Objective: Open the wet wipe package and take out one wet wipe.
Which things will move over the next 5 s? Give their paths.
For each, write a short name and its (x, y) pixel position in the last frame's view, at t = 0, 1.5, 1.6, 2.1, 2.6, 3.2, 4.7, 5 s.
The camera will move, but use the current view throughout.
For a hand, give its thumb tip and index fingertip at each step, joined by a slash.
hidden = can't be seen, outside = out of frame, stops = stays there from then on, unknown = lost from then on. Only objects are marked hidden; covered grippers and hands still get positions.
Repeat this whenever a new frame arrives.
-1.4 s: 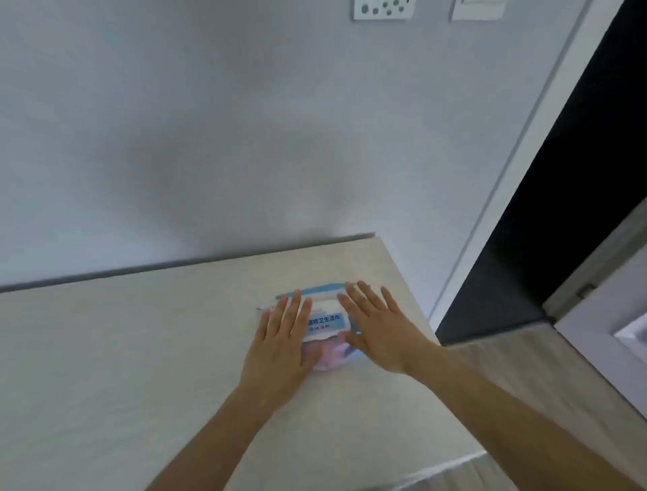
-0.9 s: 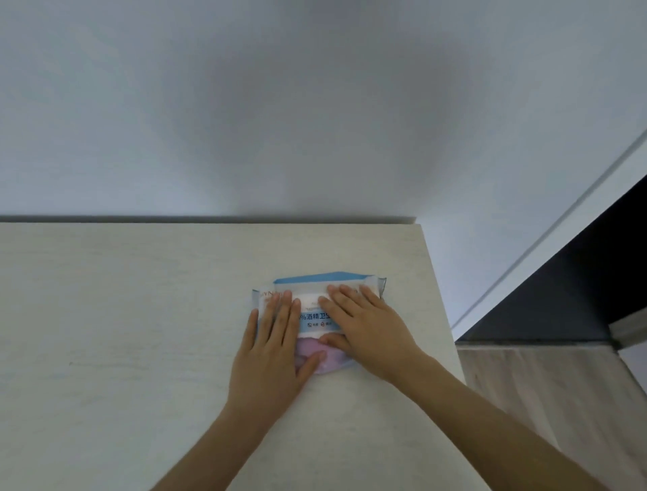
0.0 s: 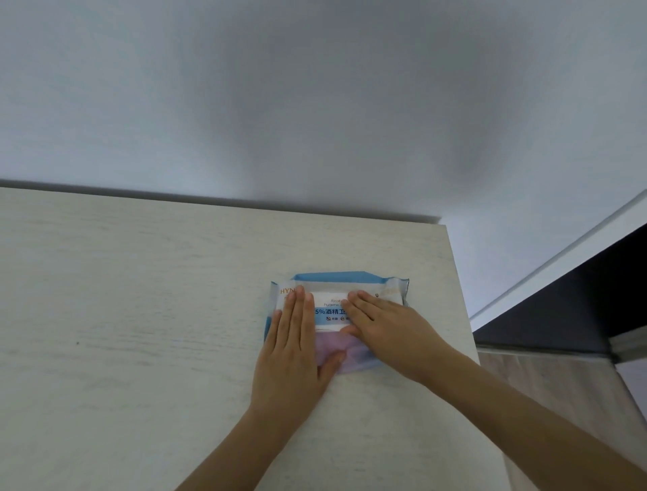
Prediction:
left hand: (342, 340)/(304, 287) (332, 322)/(328, 290) (333, 324)/(327, 289) (331, 322)/(314, 317) (316, 320)/(311, 284) (316, 319)/(312, 286) (318, 321)/(317, 293) (319, 315)/(317, 292)
right hand: (357, 347)/(355, 311) (338, 343)/(339, 313) (336, 345)/(335, 309) (342, 344)/(342, 304) (326, 347)/(334, 318) (334, 334)/(338, 318) (348, 327)/(346, 318) (353, 336)/(350, 320)

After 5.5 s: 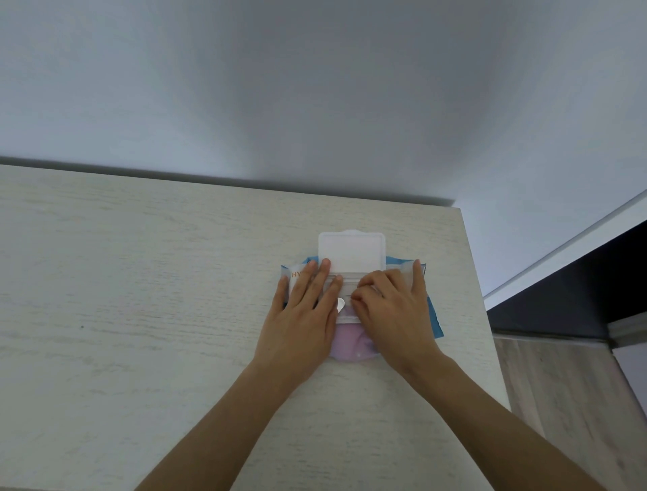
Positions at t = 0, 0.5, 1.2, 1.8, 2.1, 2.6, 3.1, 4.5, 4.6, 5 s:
left hand: (332, 305)/(331, 277) (334, 302)/(329, 280) (344, 309)/(331, 287) (348, 314)/(336, 291) (352, 312)/(333, 296) (355, 307)/(349, 280) (356, 304)/(347, 277) (362, 305)/(352, 299) (362, 303)/(351, 300) (374, 296)/(355, 277)
right hand: (364, 320)/(364, 304) (370, 254)/(376, 249) (359, 311)/(364, 302) (362, 259)/(362, 252) (360, 294)/(367, 300) (354, 292)/(357, 300) (360, 297)/(366, 281) (376, 303)/(378, 298) (381, 287)/(382, 289) (391, 262)/(385, 275)

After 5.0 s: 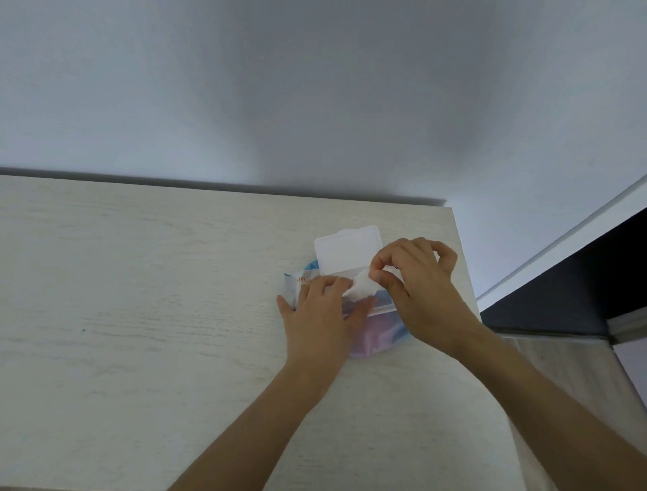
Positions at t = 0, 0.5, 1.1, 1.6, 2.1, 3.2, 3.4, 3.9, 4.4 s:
white wet wipe: (364, 283) (370, 267) (371, 284) (413, 245) (416, 262) (414, 256) (412, 254) (408, 252) (418, 256)
left hand: (366, 294)/(349, 277) (355, 294)/(342, 281) (354, 311)/(345, 297) (362, 324)/(378, 289) (370, 310)/(371, 284) (364, 326)/(369, 295) (363, 323)/(371, 294) (383, 294)/(381, 286) (397, 321)/(377, 293)
right hand: (380, 260)/(375, 272) (347, 290)/(352, 231) (379, 301)/(366, 262) (428, 242)/(407, 222) (431, 257)/(411, 239) (427, 249)/(407, 231) (424, 249)/(405, 230) (419, 246)/(400, 230) (430, 250)/(413, 231)

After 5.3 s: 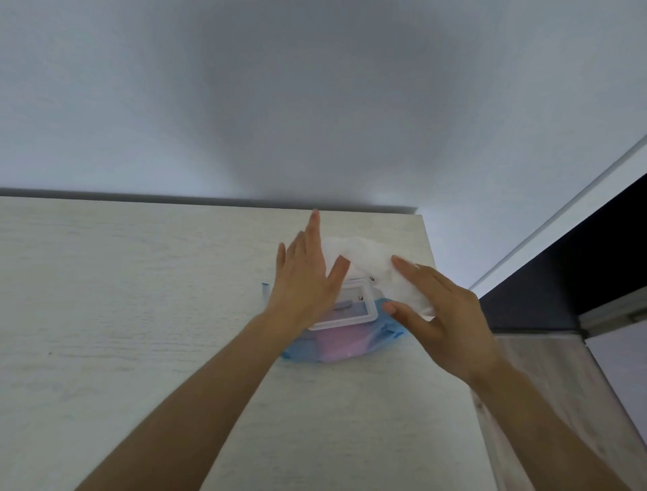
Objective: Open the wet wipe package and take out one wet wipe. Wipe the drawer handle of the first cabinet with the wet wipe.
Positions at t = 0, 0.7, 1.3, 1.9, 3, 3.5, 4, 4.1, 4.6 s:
white wet wipe: (389, 273) (375, 288) (376, 341) outside outside outside outside outside outside
left hand: (345, 252)/(318, 207) (365, 337)/(350, 295) (367, 303)/(362, 304) outside outside outside outside/(217, 486) outside/(219, 488) outside/(224, 490)
right hand: (385, 296)/(386, 255) (432, 266)/(377, 269) (396, 336)/(392, 323) outside outside outside outside outside outside

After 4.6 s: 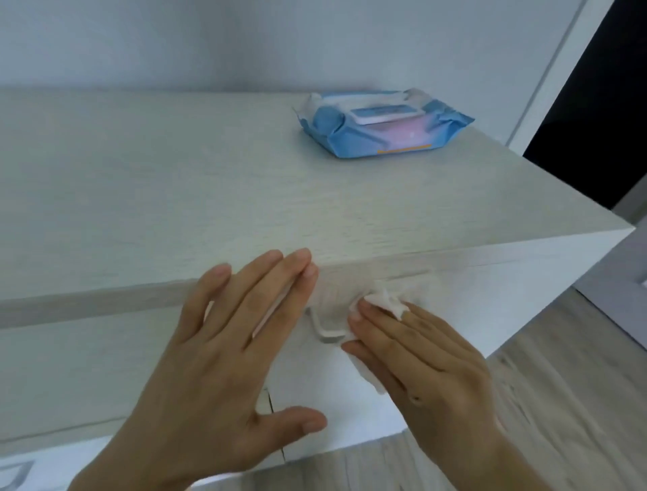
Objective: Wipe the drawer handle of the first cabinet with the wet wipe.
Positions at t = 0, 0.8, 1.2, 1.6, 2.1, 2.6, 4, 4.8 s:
white wet wipe: (384, 319) (401, 332) (391, 323) (377, 330) (362, 326) (369, 325) (367, 327) (409, 346)
left hand: (336, 381)/(306, 267) (346, 370)/(306, 269) (344, 366)/(306, 267) (343, 364)/(305, 266) (344, 362)/(305, 264) (343, 365)/(307, 264) stops
right hand: (350, 330)/(353, 310) (360, 329)/(364, 315) (361, 325)/(361, 302) (342, 336)/(343, 316) (317, 329)/(334, 321) (328, 333)/(341, 315) (320, 337)/(327, 315) (393, 321)/(396, 306)

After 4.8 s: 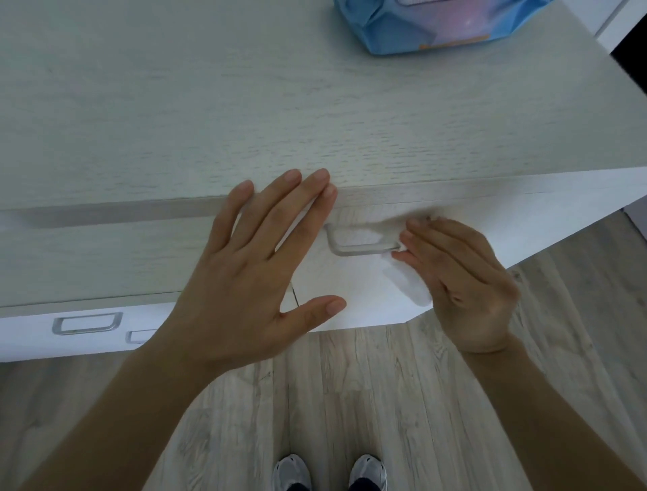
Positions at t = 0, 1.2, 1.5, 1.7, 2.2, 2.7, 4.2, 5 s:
white wet wipe: (414, 265) (96, 387) (95, 349) (92, 340) (87, 340) (85, 332) (76, 335) (82, 332)
left hand: (346, 280)/(324, 185) outside (36, 349)/(35, 300) (51, 340)/(41, 297) (52, 342)/(43, 297) stops
right hand: (403, 242)/(409, 229) (95, 375)/(125, 361) (94, 338)/(108, 329) (84, 330)/(95, 321) (89, 347)/(88, 328) (86, 331)/(81, 324) (80, 336)/(76, 326) (87, 331)/(81, 325)

